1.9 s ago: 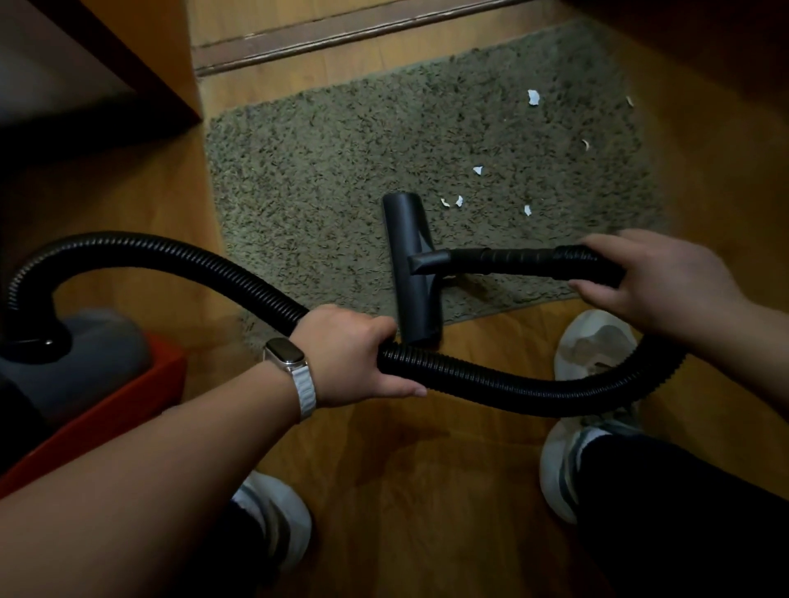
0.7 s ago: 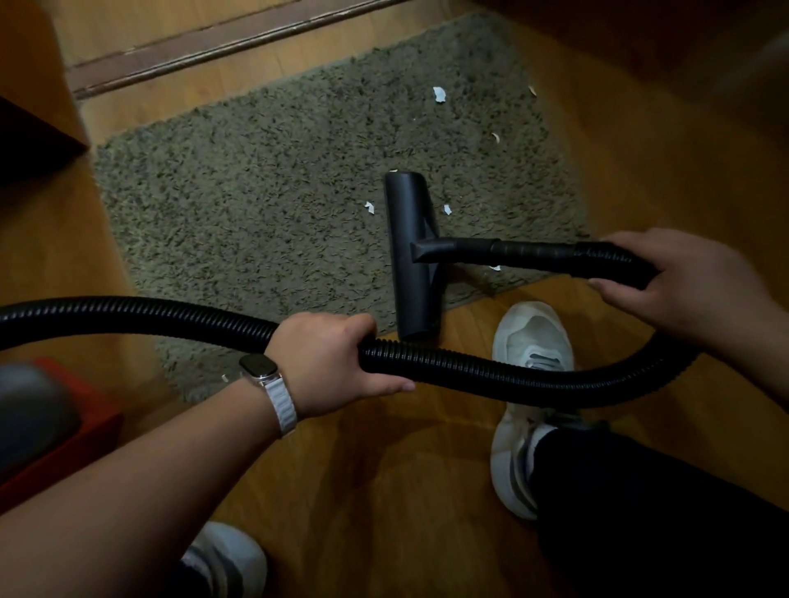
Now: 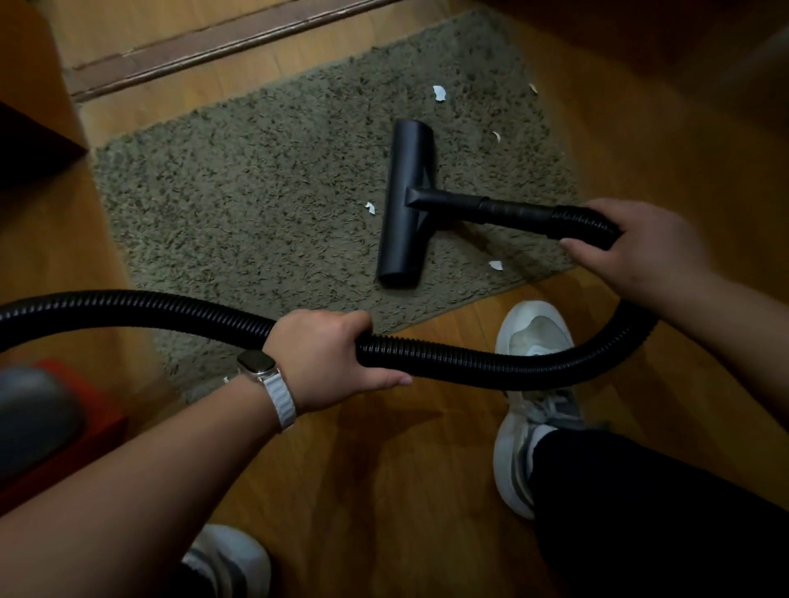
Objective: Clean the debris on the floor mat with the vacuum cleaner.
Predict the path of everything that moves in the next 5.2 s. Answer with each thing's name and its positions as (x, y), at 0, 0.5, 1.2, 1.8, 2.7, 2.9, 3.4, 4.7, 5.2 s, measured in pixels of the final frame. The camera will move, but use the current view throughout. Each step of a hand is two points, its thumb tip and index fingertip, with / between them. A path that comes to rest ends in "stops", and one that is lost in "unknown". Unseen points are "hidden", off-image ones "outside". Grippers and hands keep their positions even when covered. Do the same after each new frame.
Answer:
black vacuum hose with floor nozzle: (444, 361) (426, 355) (425, 350) (457, 337) (423, 332) (424, 333) (450, 333) (498, 371) (500, 370)
left hand: (413, 373)/(360, 344) (397, 369)/(342, 341) (393, 366)/(341, 336) (423, 344)/(372, 314) (399, 343)/(344, 321) (399, 349)/(346, 321) (427, 345)/(368, 318) (477, 376)/(414, 348) (482, 374)/(420, 343)
right hand: (565, 239)/(571, 216) (516, 220)/(528, 204) (501, 199)/(514, 186) (605, 241)/(609, 222) (511, 197)/(520, 184) (496, 203)/(503, 180) (565, 202)/(573, 186) (664, 310)/(674, 295) (668, 316)/(676, 301)

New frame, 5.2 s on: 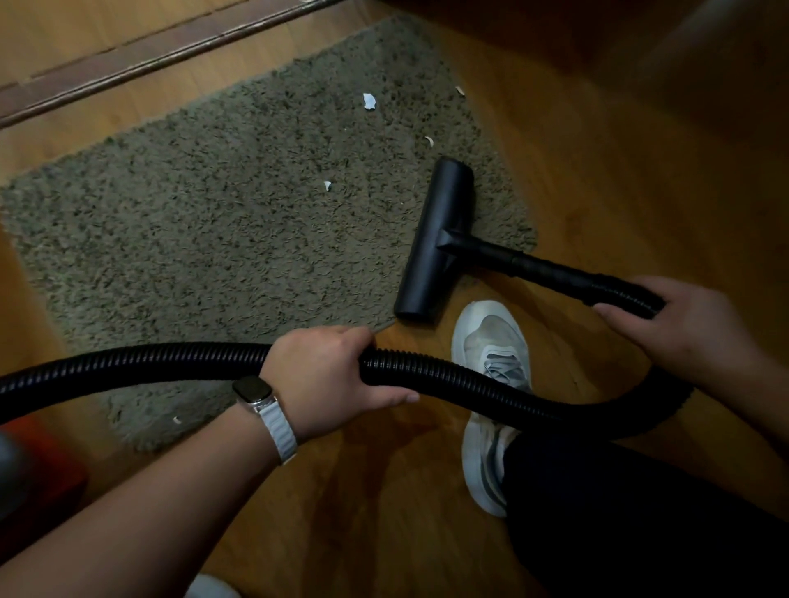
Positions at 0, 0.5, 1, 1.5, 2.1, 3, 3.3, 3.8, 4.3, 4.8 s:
black vacuum hose with floor nozzle: (446, 380) (416, 362) (377, 347) (381, 344) (384, 334) (380, 284) (377, 251) (379, 240) (407, 248) (429, 262)
left hand: (423, 390)/(364, 362) (392, 372)/(336, 353) (348, 360)/(298, 344) (352, 359)/(302, 336) (351, 348)/(301, 334) (349, 294)/(291, 291) (341, 253)/(278, 255) (348, 239)/(288, 236) (369, 247)/(310, 238) (396, 258)/(336, 242)
right hand: (598, 307)/(605, 292) (525, 239)/(538, 232) (437, 198)/(456, 193) (464, 217)/(477, 201) (457, 195)/(469, 183) (486, 141)/(508, 138) (473, 120)/(494, 117) (467, 133)/(482, 123) (523, 147)/(540, 134) (547, 180)/(564, 163)

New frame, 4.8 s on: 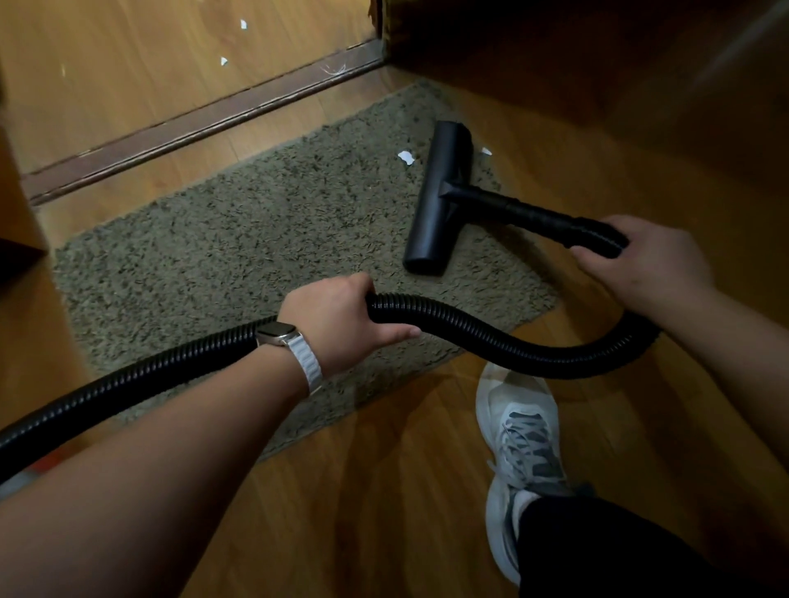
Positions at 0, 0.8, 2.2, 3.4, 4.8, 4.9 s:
black vacuum hose with floor nozzle: (454, 325) (452, 306) (444, 300) (461, 316) (265, 497) (242, 518)
left hand: (422, 325)/(363, 308) (421, 307)/(360, 297) (414, 303)/(354, 293) (430, 316)/(373, 302) (248, 521)/(218, 484) (229, 540)/(198, 501)
right hand: (572, 244)/(587, 225) (572, 206)/(587, 199) (552, 194)/(564, 175) (595, 225)/(610, 214) (277, 376)/(275, 330) (246, 399)/(239, 352)

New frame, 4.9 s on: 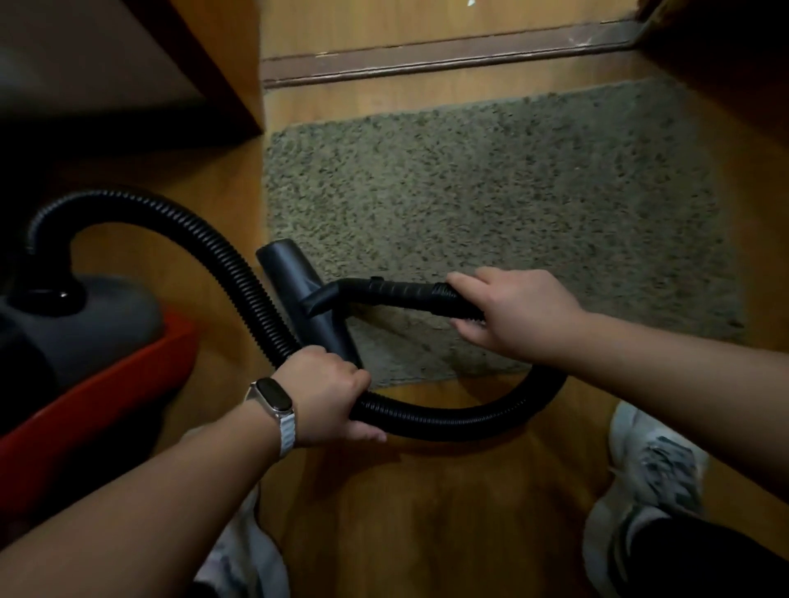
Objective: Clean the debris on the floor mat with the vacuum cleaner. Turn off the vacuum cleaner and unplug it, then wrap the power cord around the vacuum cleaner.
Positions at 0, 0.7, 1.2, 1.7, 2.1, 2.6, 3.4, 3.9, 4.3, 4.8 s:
black vacuum hose with floor nozzle: (425, 423) (519, 371) (539, 347) (493, 421) (473, 424) (390, 412) (342, 415) stops
left hand: (391, 438)/(357, 394) (479, 353)/(439, 318) (512, 327)/(467, 294) (453, 410)/(423, 370) (423, 435)/(418, 389) outside outside outside outside outside
right hand: (449, 320)/(445, 276) (668, 280)/(678, 262) (720, 237)/(726, 229) (598, 319)/(604, 293) (581, 345)/(590, 296) (125, 400)/(122, 313) outside outside outside outside

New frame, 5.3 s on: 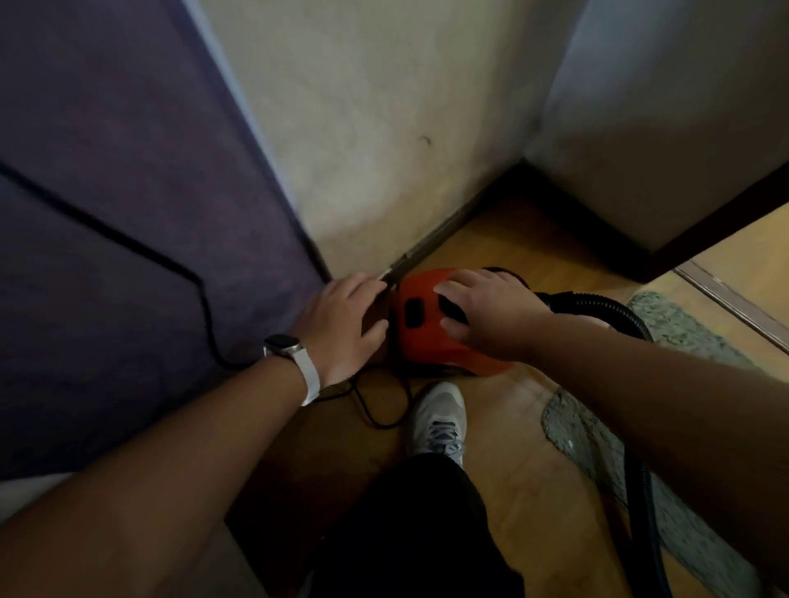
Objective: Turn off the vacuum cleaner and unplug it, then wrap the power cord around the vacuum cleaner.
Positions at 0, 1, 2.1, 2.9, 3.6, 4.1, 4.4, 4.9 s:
black power cord with plug: (216, 345) (133, 187) (300, 207) (171, 117) (61, 229) (160, 241) outside (94, 211)
left hand: (387, 316)/(383, 274) outside (241, 383)/(221, 255) unknown
right hand: (439, 316)/(432, 283) (41, 253)/(122, 302) (260, 146)/(290, 141) (374, 342)/(353, 203) (125, 253)/(116, 225) unknown

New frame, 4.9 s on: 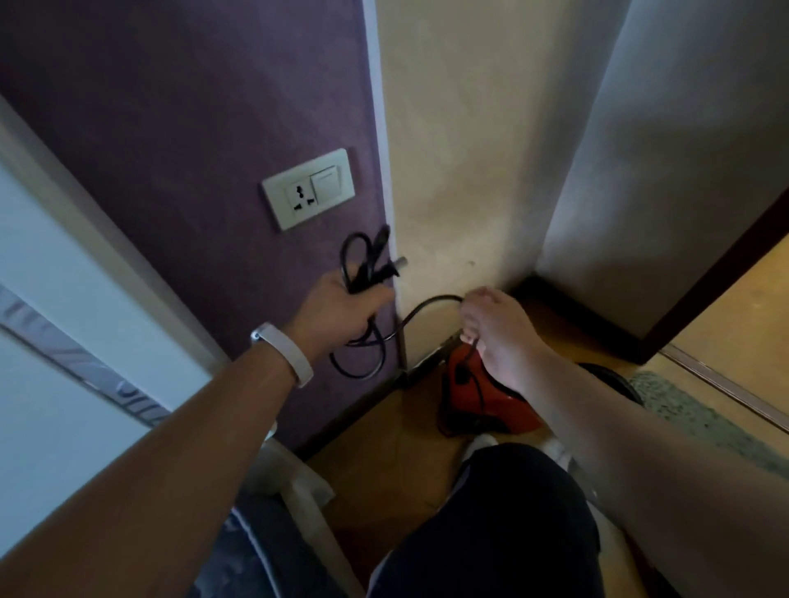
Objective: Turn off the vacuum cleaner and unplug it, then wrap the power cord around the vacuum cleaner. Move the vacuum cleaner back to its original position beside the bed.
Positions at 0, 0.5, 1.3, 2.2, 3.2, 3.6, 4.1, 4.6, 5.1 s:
red and grey canister vacuum cleaner: (486, 397) (486, 397) (486, 397) (486, 397) (501, 393) (503, 393) (578, 381) (705, 368) outside
black vacuum hose with floor nozzle: (616, 382) (616, 382) (616, 382) (616, 382) (640, 434) (667, 459) outside outside outside
black power cord with plug: (367, 293) (423, 313) (417, 279) (533, 351) (528, 362) (534, 362) (598, 328) (738, 283) outside
left hand: (388, 290)/(374, 304) (451, 336)/(441, 335) (437, 265)/(435, 278) (529, 374)/(517, 341) (516, 370)/(523, 341) (523, 373)/(529, 344) (586, 352)/(583, 318) (740, 330)/(721, 290) outside
right hand: (459, 309)/(463, 309) (422, 284)/(442, 290) (477, 356)/(477, 369) (550, 349)/(547, 349) (618, 465)/(639, 458) (641, 489)/(656, 494) (730, 422)/(739, 426) outside outside

